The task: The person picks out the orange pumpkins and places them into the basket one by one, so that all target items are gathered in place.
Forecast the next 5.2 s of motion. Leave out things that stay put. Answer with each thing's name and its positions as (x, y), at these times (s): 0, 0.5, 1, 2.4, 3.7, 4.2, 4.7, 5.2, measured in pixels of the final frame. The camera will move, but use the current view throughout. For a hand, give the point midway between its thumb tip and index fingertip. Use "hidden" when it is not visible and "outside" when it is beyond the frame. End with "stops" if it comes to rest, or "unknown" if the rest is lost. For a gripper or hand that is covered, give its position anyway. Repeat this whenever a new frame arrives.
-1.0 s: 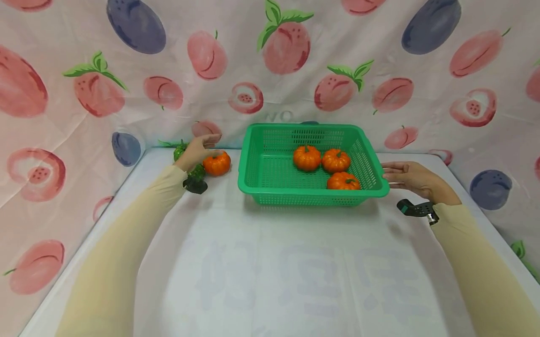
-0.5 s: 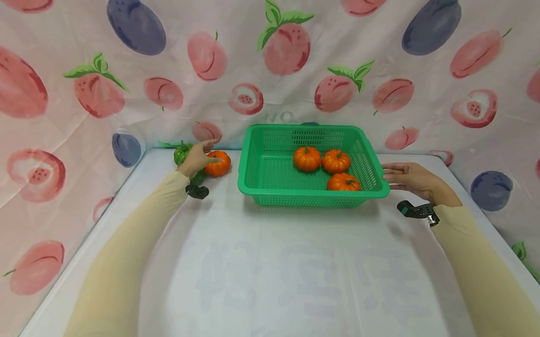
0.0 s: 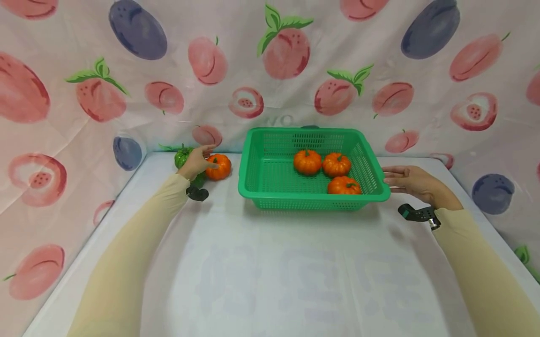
small orange pumpkin: (218, 167) (220, 167) (223, 166) (227, 167) hidden (229, 170) (228, 168) (223, 158)
left hand: (219, 156) (220, 158) (224, 159) (227, 163) unknown

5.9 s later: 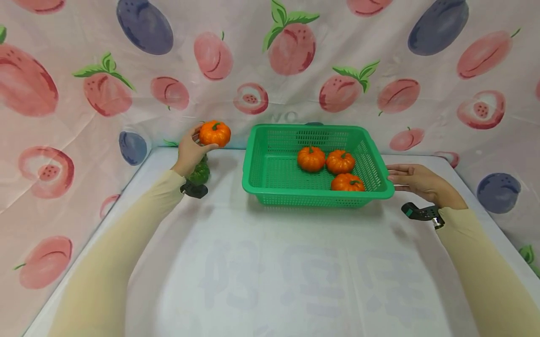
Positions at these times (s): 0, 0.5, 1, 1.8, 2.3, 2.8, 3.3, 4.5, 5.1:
small orange pumpkin: (215, 135) (212, 128) (218, 127) (254, 130) (277, 136) (294, 141) (304, 148) (310, 166) (309, 175)
left hand: (213, 134) (209, 126) (214, 125) (251, 128) (274, 133) (292, 138) (302, 144) (309, 162) (309, 170)

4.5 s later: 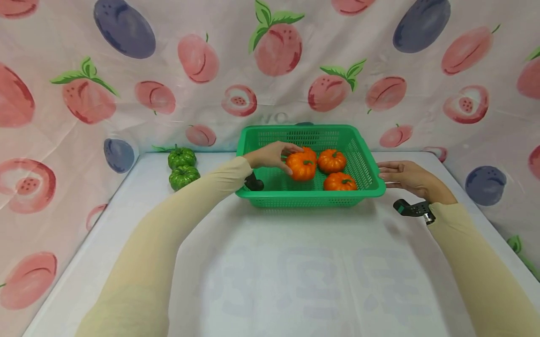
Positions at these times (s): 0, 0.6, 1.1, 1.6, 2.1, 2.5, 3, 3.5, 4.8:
small orange pumpkin: (301, 167) (301, 175) (300, 179) stops
left hand: (300, 163) (301, 171) (300, 176) (301, 178) (299, 178) (299, 178) (296, 177) (295, 177) (281, 151)

